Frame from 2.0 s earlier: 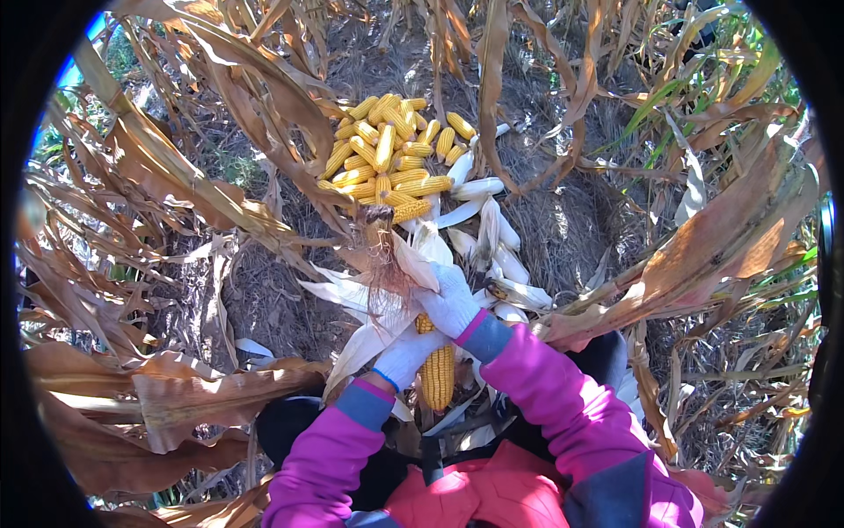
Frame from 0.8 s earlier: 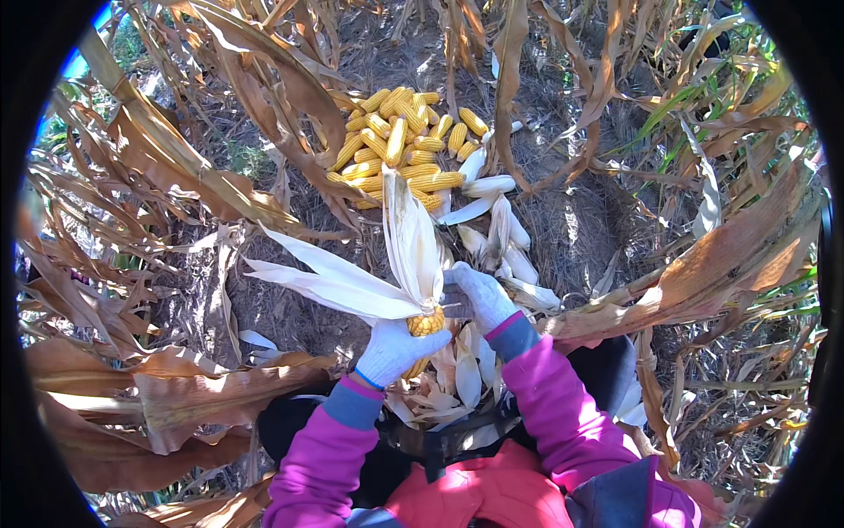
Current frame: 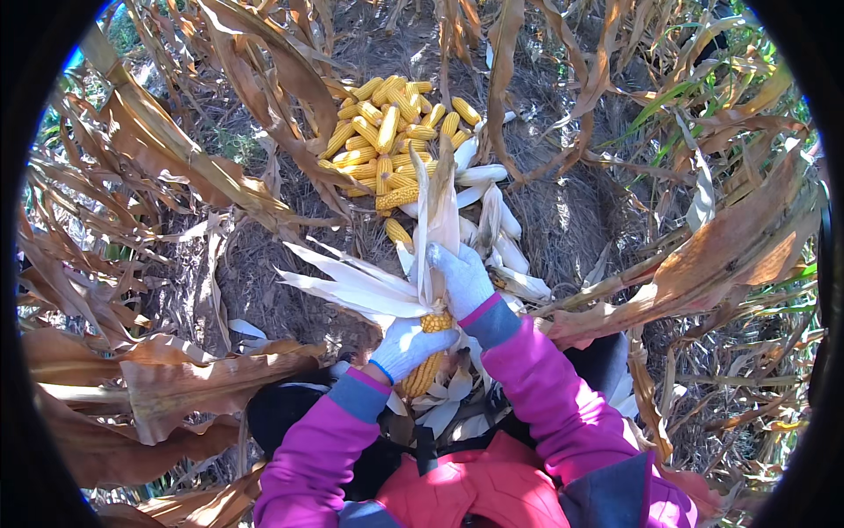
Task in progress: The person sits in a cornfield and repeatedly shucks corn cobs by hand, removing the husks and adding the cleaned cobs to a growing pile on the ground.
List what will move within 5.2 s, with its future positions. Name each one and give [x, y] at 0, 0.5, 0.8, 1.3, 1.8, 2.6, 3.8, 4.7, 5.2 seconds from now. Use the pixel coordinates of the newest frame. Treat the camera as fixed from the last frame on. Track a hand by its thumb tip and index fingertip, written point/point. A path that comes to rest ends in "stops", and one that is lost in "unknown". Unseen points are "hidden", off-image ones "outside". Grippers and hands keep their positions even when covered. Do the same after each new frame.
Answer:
ear of corn: [426, 354] [451, 351] [425, 320] [421, 369] [446, 355] [415, 326] [424, 67] stops
ear of corn: hidden hidden hidden [452, 270] [452, 270] [452, 270] [450, 275] [442, 288] [439, 276]
left hand: [454, 338]/[447, 332] [448, 317]/[451, 304] [446, 324]/[433, 291] [460, 355]/[448, 332] [452, 322]/[450, 302] [295, 257]/[321, 254] [392, 282]/[406, 292] [375, 287]/[389, 294] [382, 288]/[396, 293]
right hand: [433, 249]/[420, 248] [489, 210]/[482, 223] [457, 299]/[472, 289] [407, 319]/[417, 291] [468, 221]/[456, 235] [408, 318]/[407, 334] [450, 294]/[468, 280] [447, 295]/[442, 288] [444, 285]/[435, 277]

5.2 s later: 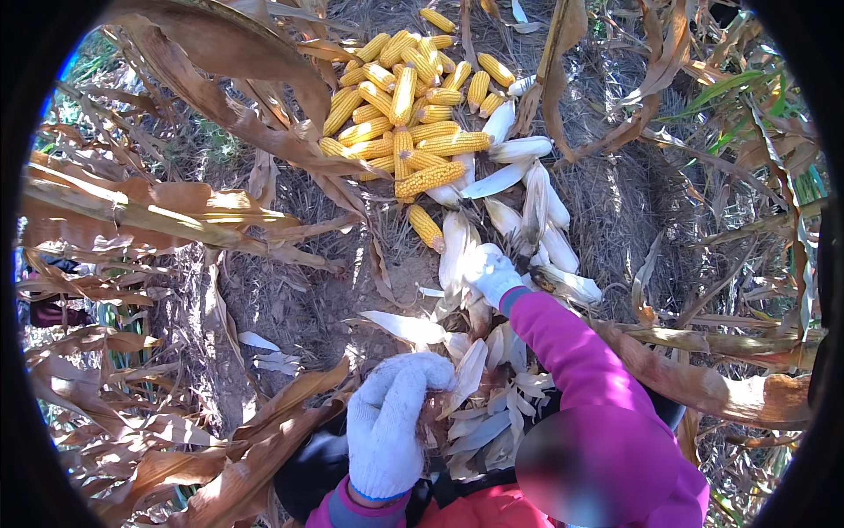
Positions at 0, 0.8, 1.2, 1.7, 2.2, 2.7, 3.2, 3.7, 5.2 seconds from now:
ear of corn: [477, 284] [511, 425] [515, 440] [384, 437] [474, 400] [467, 420] [499, 405] [541, 370] [480, 432]
left hand: [416, 373]/[436, 378] [487, 367]/[463, 312] [476, 368]/[463, 307] [339, 296]/[351, 280] [404, 316]/[418, 293] [414, 321]/[426, 307] [420, 326]/[415, 318] [460, 348]/[465, 362] [474, 374]/[439, 336]
right hand: [480, 283]/[469, 274] [479, 310]/[477, 286] [534, 281]/[517, 288] [476, 382]/[462, 390] [439, 384]/[453, 318] [430, 393]/[458, 323] [475, 365]/[477, 310] [525, 282]/[503, 283] [511, 290]/[489, 277]

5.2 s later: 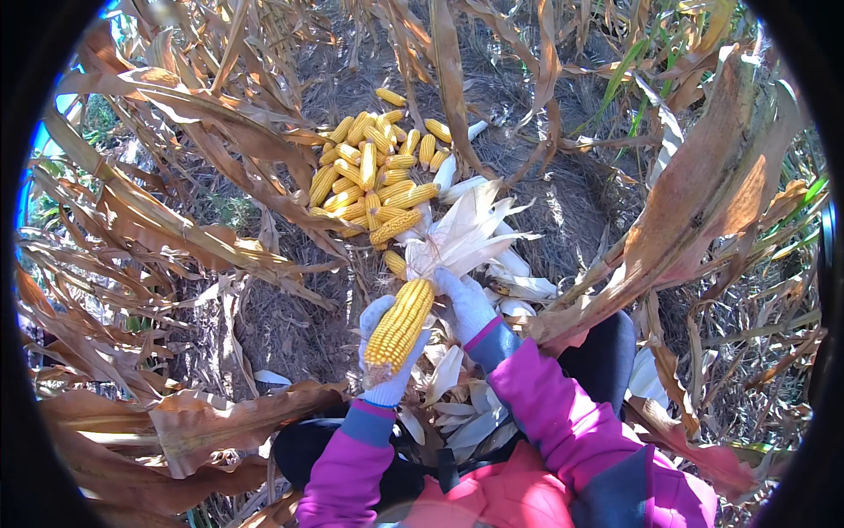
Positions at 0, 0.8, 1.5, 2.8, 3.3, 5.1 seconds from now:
ear of corn: [400, 325] [432, 364] [438, 376] [433, 382] [443, 375] [384, 97]
left hand: [424, 335]/[391, 304] [434, 335]/[419, 309] [442, 350]/[438, 323] [450, 365]/[447, 343] [447, 348]/[437, 322] [356, 312]/[370, 316]
right hand: [440, 271]/[430, 271] [422, 312]/[417, 291] [438, 260]/[422, 262] [404, 330]/[398, 311] [441, 253]/[427, 270] [429, 269]/[440, 267]

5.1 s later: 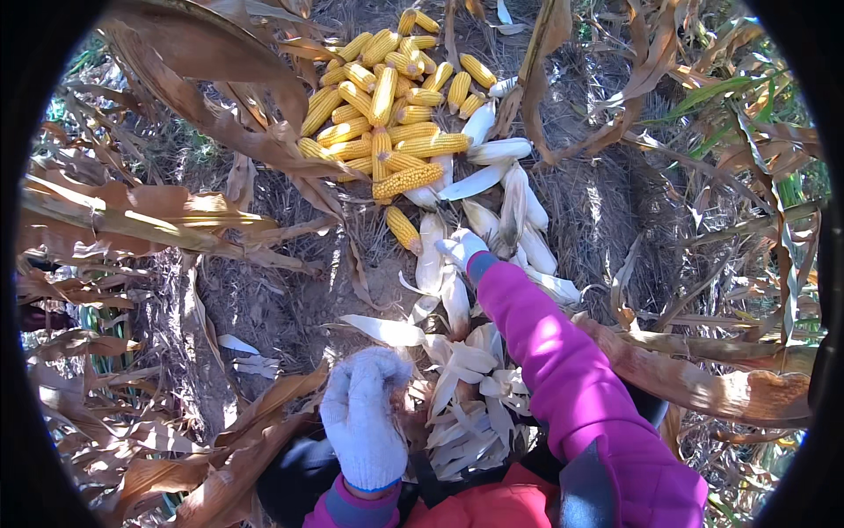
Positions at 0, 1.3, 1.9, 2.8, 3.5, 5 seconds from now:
ear of corn: [430, 253] [423, 256] [384, 328] [329, 334] [447, 381] [422, 384]
left hand: [361, 364]/[380, 366] [401, 362]/[416, 360] [386, 330]/[414, 317] [338, 355]/[348, 339] [463, 412]/[409, 364] [375, 304]/[378, 280]
right hand: [434, 242]/[445, 238] [417, 260]/[419, 254] [398, 407]/[374, 376] [444, 395]/[462, 358] [461, 362]/[453, 305] [408, 399]/[411, 362]

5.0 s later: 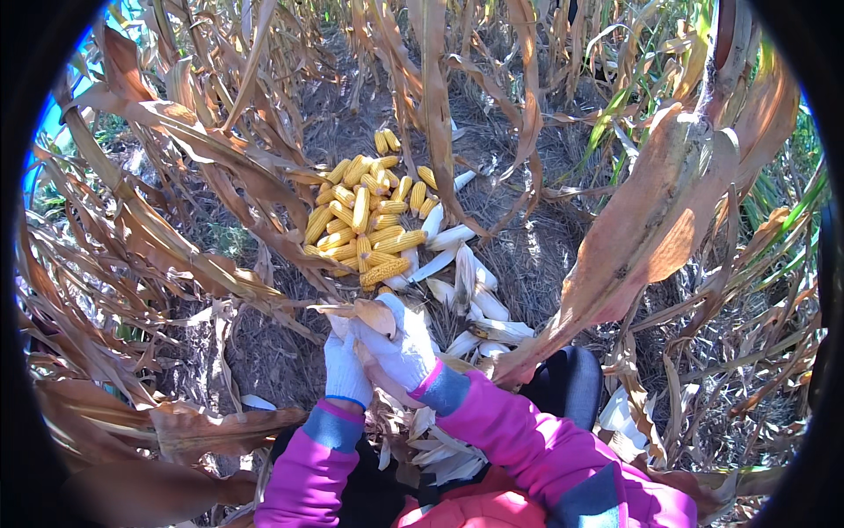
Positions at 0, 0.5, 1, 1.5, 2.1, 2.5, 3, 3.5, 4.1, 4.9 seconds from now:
ear of corn: [372, 354] [314, 343] [338, 336] [378, 354] [350, 341] [316, 331] [342, 337] stops
left hand: [350, 321]/[354, 312] [278, 313]/[288, 310] [321, 312]/[319, 298] [373, 342]/[364, 315] [345, 321]/[342, 309] [294, 307]/[306, 303] [342, 324]/[332, 308] [337, 323]/[343, 312] [337, 321]/[343, 311] [327, 312]/[342, 311]
right hand: [349, 329]/[353, 317] [402, 456]/[407, 437] [396, 385]/[404, 357] [367, 304]/[370, 299] [382, 284]/[372, 282] [380, 363]/[380, 362] [369, 342]/[377, 311] [378, 308]/[366, 307] [356, 312]/[352, 305] [363, 341]/[357, 309]

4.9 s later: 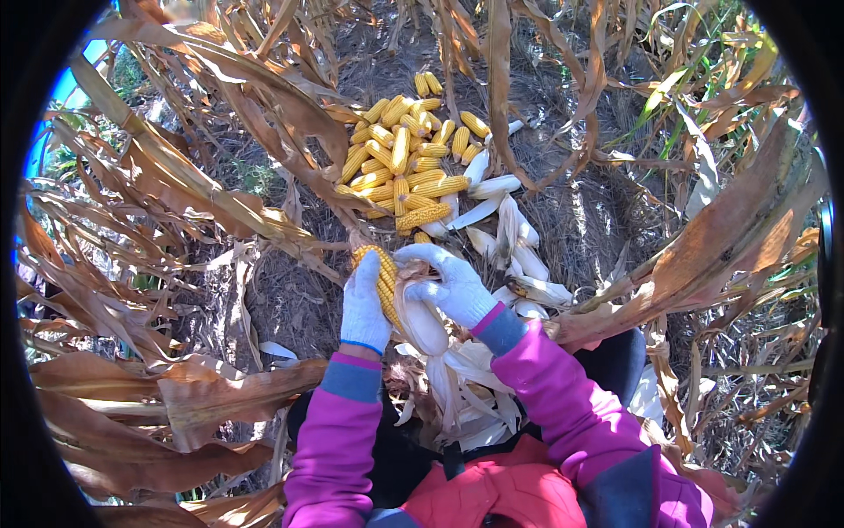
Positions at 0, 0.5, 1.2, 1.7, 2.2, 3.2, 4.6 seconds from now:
ear of corn: [388, 290] [353, 301] [397, 286] [415, 301] [439, 296] [417, 336] [441, 364]
left hand: [367, 257]/[382, 256] [306, 255]/[322, 252] [353, 258]/[374, 255] [376, 259]/[385, 261] [350, 270]/[363, 274] [427, 306]/[421, 292] [465, 341]/[447, 307]
right hand: [407, 292]/[402, 255] [452, 400]/[440, 387] [395, 346]/[410, 296] [415, 352]/[414, 310] [432, 307]/[433, 286] [445, 311]/[452, 283] [433, 320]/[415, 303]

